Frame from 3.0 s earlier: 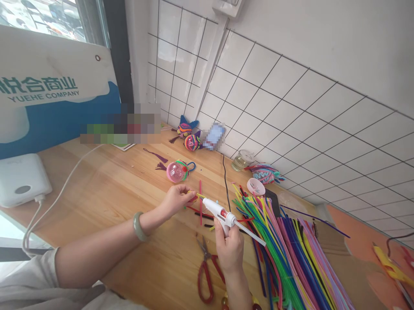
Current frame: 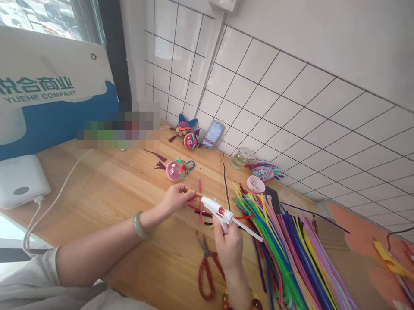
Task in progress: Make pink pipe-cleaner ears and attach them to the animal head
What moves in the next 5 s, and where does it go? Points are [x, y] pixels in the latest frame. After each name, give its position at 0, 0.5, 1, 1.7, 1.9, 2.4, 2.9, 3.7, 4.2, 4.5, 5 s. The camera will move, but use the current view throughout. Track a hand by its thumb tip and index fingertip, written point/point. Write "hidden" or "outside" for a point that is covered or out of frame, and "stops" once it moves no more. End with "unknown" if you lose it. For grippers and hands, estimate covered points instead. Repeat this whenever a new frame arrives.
white hot glue gun: [219, 210] [220, 210] [228, 208] [215, 223] [201, 228] [197, 227] stops
pink pipe-cleaner ear with yellow trim: [193, 198] [193, 197] [192, 194] [190, 192] [190, 191] [197, 201] [202, 210] stops
left hand: [198, 191]/[193, 194] [198, 191]/[193, 194] [197, 188]/[191, 192] [195, 185]/[191, 189] [195, 185]/[190, 188] [202, 194]/[197, 197] [206, 206]/[203, 208] [205, 203]/[204, 210] [204, 203]/[201, 205] stops
right hand: [217, 219]/[219, 216] [218, 219]/[220, 214] [228, 215]/[226, 216] [221, 222]/[216, 228] [209, 225]/[204, 230] [215, 217]/[218, 210] [213, 220]/[209, 211] [212, 221]/[208, 212] [213, 221]/[207, 213] stops

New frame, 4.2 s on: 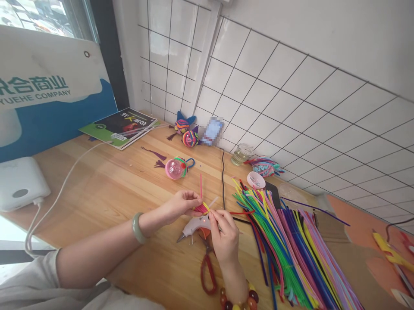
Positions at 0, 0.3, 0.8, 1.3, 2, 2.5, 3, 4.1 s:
pink pipe-cleaner ear with yellow trim: [202, 208] [201, 208] [201, 207] [202, 208] [201, 208] [233, 199] [246, 199] [205, 208]
left hand: [204, 200]/[201, 203] [203, 200]/[200, 205] [203, 200]/[201, 205] [204, 201]/[201, 205] [200, 188]/[205, 188] [205, 202]/[199, 205] [206, 198]/[198, 208] [205, 211]/[207, 216]
right hand: [213, 218]/[207, 210] [213, 217]/[207, 211] [212, 217]/[206, 213] [212, 215]/[206, 215] [212, 216]/[209, 217] [240, 209]/[238, 214] [252, 210]/[247, 213] [214, 231]/[210, 222]

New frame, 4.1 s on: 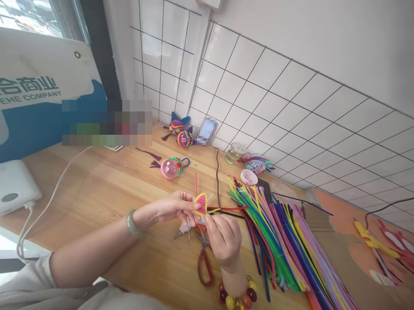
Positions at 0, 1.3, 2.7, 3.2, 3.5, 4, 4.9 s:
pink pipe-cleaner ear with yellow trim: [201, 204] [197, 206] [196, 212] [196, 215] [195, 216] [193, 210] [191, 200]
red-handled scissors: [205, 253] [205, 253] [205, 253] [205, 253] [205, 253] [205, 253] [222, 269]
right hand: [209, 225]/[205, 216] [206, 212]/[202, 213] [207, 213]/[202, 216] [206, 213]/[201, 215] [207, 212]/[201, 214] [227, 207]/[225, 199] [226, 277]/[220, 248]

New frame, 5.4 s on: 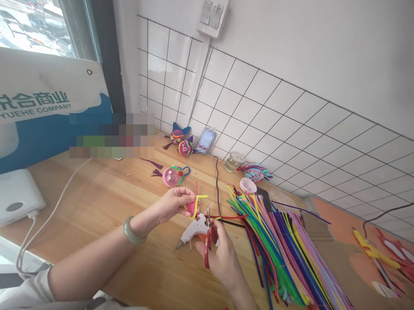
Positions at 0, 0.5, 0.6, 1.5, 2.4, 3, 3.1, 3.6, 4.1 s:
pink pipe-cleaner ear with yellow trim: [192, 208] [195, 215] [195, 215] [195, 213] [188, 199] [190, 206] [191, 207] [195, 211] [198, 212]
red-handled scissors: [209, 235] [202, 227] [202, 227] [200, 225] [223, 194] hidden hidden hidden hidden
left hand: [197, 198]/[195, 200] [200, 206]/[199, 208] [200, 207]/[199, 209] [201, 207]/[199, 210] [191, 190]/[190, 193] [194, 197]/[195, 201] [195, 199]/[196, 203] [198, 207]/[200, 204] [200, 202]/[202, 196]
right hand: [199, 243]/[207, 221] [196, 229]/[201, 211] [196, 227]/[200, 210] [202, 223]/[201, 215] [227, 193]/[228, 194] [201, 202]/[194, 197] [201, 203]/[195, 199] [208, 208]/[201, 206] [214, 213]/[207, 206]

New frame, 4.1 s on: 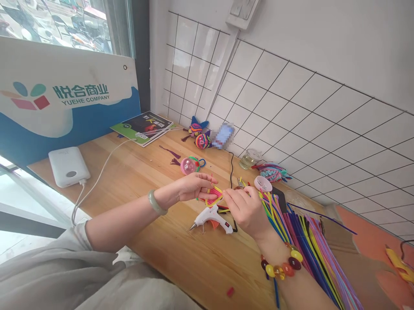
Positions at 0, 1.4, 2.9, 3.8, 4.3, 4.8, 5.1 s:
pink pipe-cleaner ear with yellow trim: [214, 196] [255, 174] [248, 183] [246, 186] stops
pink animal head ornament with blue loop: [190, 165] [229, 172] [232, 192] [229, 195] stops
left hand: [217, 187]/[218, 183] [235, 184]/[233, 160] [239, 186]/[244, 188] [238, 188]/[242, 190] [235, 187]/[238, 196] [235, 183]/[236, 194] [234, 184]/[235, 194]
right hand: [229, 199]/[223, 193] [248, 182]/[245, 178] [247, 193]/[244, 192] [243, 195]/[239, 194] stops

